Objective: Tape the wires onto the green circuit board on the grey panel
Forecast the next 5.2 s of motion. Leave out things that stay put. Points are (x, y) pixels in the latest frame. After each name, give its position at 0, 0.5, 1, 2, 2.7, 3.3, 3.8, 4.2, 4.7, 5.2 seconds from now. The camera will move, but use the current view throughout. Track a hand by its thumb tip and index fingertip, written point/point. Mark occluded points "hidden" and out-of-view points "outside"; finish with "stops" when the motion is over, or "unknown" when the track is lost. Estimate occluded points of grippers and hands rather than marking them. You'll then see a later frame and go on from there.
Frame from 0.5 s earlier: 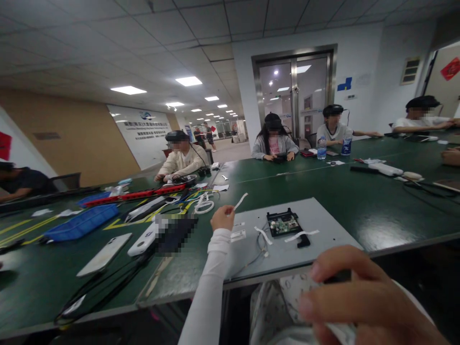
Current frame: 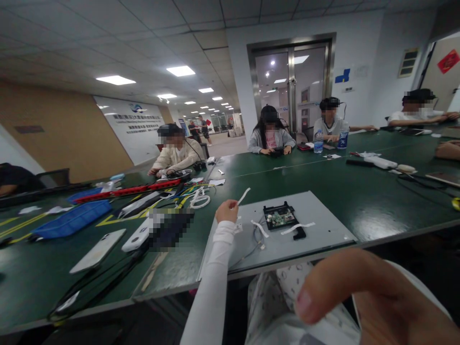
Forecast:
white tape strip: (244, 196) (256, 194) (263, 202) (264, 208) stops
left hand: (237, 206)/(237, 204) (251, 204)/(252, 203) (256, 213)/(258, 211) (256, 217)/(259, 215) stops

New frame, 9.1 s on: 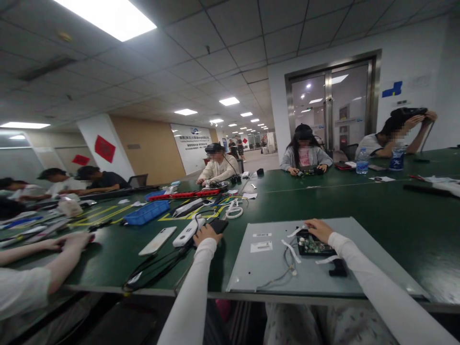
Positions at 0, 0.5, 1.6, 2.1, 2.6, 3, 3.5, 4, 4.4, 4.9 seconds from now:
left hand: (223, 233)/(212, 226) (223, 228)/(211, 224) (299, 245)/(297, 238) (298, 244)/(297, 238) (292, 236)/(291, 240) (291, 234)/(289, 236) (291, 236)/(292, 236) (289, 234)/(288, 239) (293, 238)/(292, 239) (292, 237)/(289, 241)

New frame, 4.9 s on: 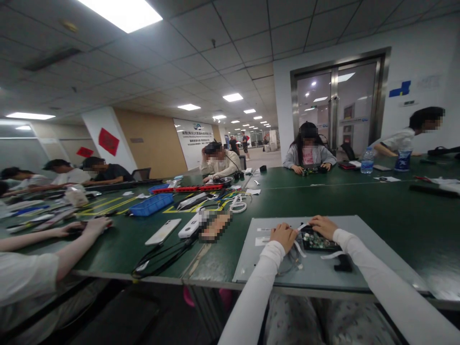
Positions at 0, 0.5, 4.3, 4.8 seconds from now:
green circuit board with black bracket and wires: (320, 241) (320, 241) (382, 205) (388, 202)
left hand: (297, 231)/(294, 235) (297, 231)/(295, 235) (268, 214)/(270, 211) (268, 215)/(270, 212)
right hand: (314, 227)/(308, 224) (314, 228)/(308, 225) (396, 200)/(394, 198) unknown

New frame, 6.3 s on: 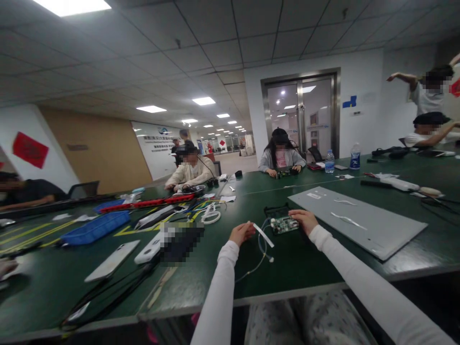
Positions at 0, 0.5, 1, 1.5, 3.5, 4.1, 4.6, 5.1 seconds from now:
grey metal panel: (356, 218) (356, 218) (356, 218) (356, 218) (349, 218) (352, 217) (351, 217) (343, 217)
white tape strip: (263, 235) (267, 237) (234, 219) (215, 229) (215, 232) stops
left hand: (251, 222)/(254, 225) (258, 232)/(257, 229) (228, 224)/(226, 222) (212, 237)/(211, 234) (251, 230)/(245, 219) (286, 244)/(281, 214) (286, 243)/(282, 215) (281, 241)/(279, 213)
right hand: (293, 216)/(292, 212) (294, 222)/(293, 218) (295, 222)/(294, 218) (296, 223)/(294, 218) (385, 213)/(397, 211) (377, 213)/(390, 213) (370, 213)/(385, 214) (360, 213)/(376, 212)

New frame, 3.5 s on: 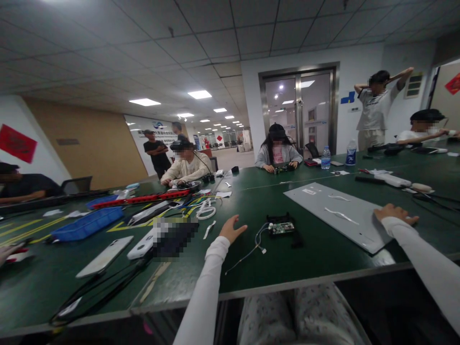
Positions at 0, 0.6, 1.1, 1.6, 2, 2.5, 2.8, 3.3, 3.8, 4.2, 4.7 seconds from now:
grey metal panel: (341, 215) (344, 213) (343, 213) (336, 214) (312, 220) (290, 243) (287, 245) (285, 249) (282, 246) stops
green circuit board with black bracket and wires: (282, 228) (283, 227) (281, 225) (277, 226) (261, 207) (258, 211) (267, 220) (270, 243) (263, 242) (262, 243) (264, 237)
white tape strip: (341, 216) (341, 216) (341, 216) (341, 216) (341, 216) (341, 216) (341, 216) (341, 216) (341, 216) (341, 216) (297, 251)
white tape strip: (339, 197) (339, 197) (339, 197) (339, 197) (339, 197) (339, 197) (339, 197) (339, 197) (299, 210) (271, 219) (282, 209)
left hand: (245, 227)/(239, 216) (279, 240)/(276, 211) (279, 239)/(276, 211) (274, 238)/(273, 209) (259, 219)/(252, 198) (256, 223)/(251, 202) (266, 235)/(262, 207) (264, 261)/(265, 224) (257, 262)/(258, 226) (257, 263)/(257, 227) (260, 256)/(259, 223)
right hand: (376, 209)/(388, 207) (369, 209)/(382, 210) (362, 209)/(377, 210) (353, 209)/(368, 208) (323, 215)/(333, 207) (308, 226)/(307, 212) (307, 227)/(305, 213) (305, 224)/(302, 213) (277, 227)/(276, 223) (280, 218)/(278, 217) (305, 248)/(294, 221)

